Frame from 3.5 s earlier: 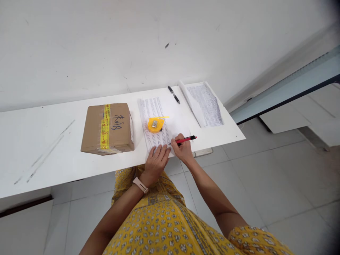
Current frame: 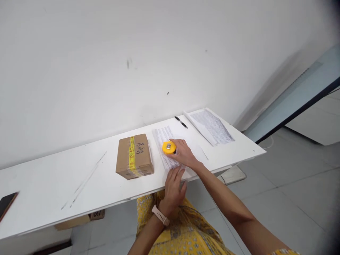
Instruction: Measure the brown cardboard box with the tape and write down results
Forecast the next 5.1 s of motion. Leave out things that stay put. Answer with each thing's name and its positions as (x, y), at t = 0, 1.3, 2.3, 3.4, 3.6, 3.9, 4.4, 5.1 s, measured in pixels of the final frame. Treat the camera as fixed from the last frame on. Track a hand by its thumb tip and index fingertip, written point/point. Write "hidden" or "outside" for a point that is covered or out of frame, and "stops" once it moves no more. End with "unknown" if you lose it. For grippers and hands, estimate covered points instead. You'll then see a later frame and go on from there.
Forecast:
yellow tape measure: (169, 147) (146, 226) (137, 206) (91, 169) (98, 172) (98, 174) (98, 173) outside
right hand: (169, 154)/(169, 141) (131, 145)/(130, 145) (129, 140)/(134, 144) (148, 168)/(152, 172) (146, 167)/(152, 170) (147, 168)/(154, 172) (146, 169)/(155, 176) (157, 183)/(169, 185)

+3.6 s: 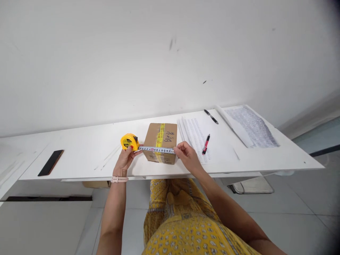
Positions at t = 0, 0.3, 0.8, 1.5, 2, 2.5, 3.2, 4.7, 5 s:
yellow tape measure: (130, 142) (130, 144) (130, 143) (155, 213) (163, 218) (148, 179) (167, 184) (165, 185) (164, 189)
brown cardboard box: (161, 142) (161, 142) (161, 142) (161, 142) (161, 142) (161, 141) (172, 145) stops
left hand: (131, 145)/(135, 141) (133, 149)/(137, 143) (133, 150)/(137, 144) (136, 219)/(153, 198) (170, 198)/(169, 202) (149, 161)/(145, 167) (174, 157)/(168, 166) (172, 167)/(170, 174) (170, 172)/(168, 179)
right hand: (174, 147)/(177, 151) (174, 148)/(178, 154) (173, 149)/(180, 157) (188, 161)/(200, 166) (180, 169)/(186, 170) (172, 159)/(175, 139) (187, 134)/(183, 129) (181, 125)/(180, 129) (180, 129)/(180, 130)

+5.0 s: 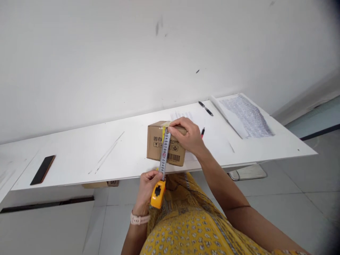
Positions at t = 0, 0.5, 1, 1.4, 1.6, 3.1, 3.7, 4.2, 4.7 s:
yellow tape measure: (158, 194) (151, 211) (169, 210) (152, 203) (136, 154) (147, 137) stops
red and black pen: (202, 134) (202, 134) (202, 134) (202, 134) (202, 136) (226, 144) stops
brown cardboard box: (166, 143) (154, 139) stops
left hand: (163, 175)/(162, 181) (157, 188)/(156, 194) (167, 203)/(174, 191) (162, 204)/(149, 179) (153, 164)/(125, 141) (206, 158)/(205, 149) stops
right hand: (170, 130)/(170, 131) (171, 150)/(159, 138) (182, 165)/(176, 167) (185, 166)/(180, 164) (200, 132)/(203, 132) (209, 141)/(212, 143) (207, 142)/(213, 148) stops

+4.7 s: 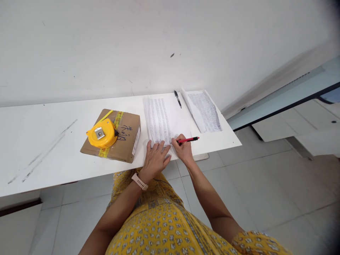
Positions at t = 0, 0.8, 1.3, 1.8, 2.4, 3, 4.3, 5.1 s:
yellow tape measure: (102, 134) (102, 134) (102, 134) (102, 134) (102, 134) (98, 140) (86, 219) (78, 232)
red and black pen: (186, 140) (187, 140) (188, 140) (188, 140) (188, 142) (171, 149) stops
left hand: (170, 155)/(170, 145) (170, 155)/(170, 146) (170, 155)/(170, 145) (170, 155)/(170, 146) (169, 157)/(171, 149) (112, 146)/(82, 128) (68, 222)/(93, 195) (58, 228)/(86, 206)
right hand: (172, 139)/(177, 144) (173, 138)/(178, 144) (174, 138)/(178, 144) (174, 138)/(179, 144) (180, 134)/(178, 134) (182, 136)/(181, 128) (121, 103)/(128, 110) (112, 114)/(120, 118)

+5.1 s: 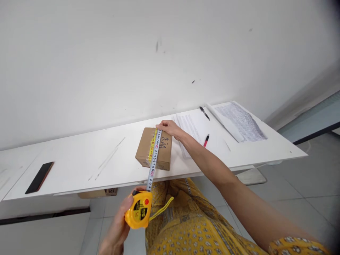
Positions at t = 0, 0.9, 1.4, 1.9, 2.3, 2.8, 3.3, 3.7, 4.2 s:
yellow tape measure: (139, 210) (114, 177) (122, 147) (129, 148) (127, 149) (126, 150) (144, 215) (131, 175) (140, 169)
brown cardboard box: (155, 148) (155, 148) (155, 148) (155, 148) (155, 148) (155, 148) (155, 148) (156, 147) (155, 140)
left hand: (133, 194)/(144, 189) (115, 177)/(118, 160) (125, 142)/(131, 141) (130, 144)/(137, 143) (131, 147)/(138, 144) (130, 152)/(138, 147) (139, 208)/(152, 196) (128, 172)/(132, 163) (138, 161)/(140, 155)
right hand: (155, 126)/(160, 129) (174, 130)/(177, 134) (167, 154)/(170, 159) (165, 156)/(169, 160) (165, 156)/(169, 160) (167, 155)/(172, 159) (170, 162)/(169, 157) (162, 169)/(159, 151) (162, 136)/(160, 125)

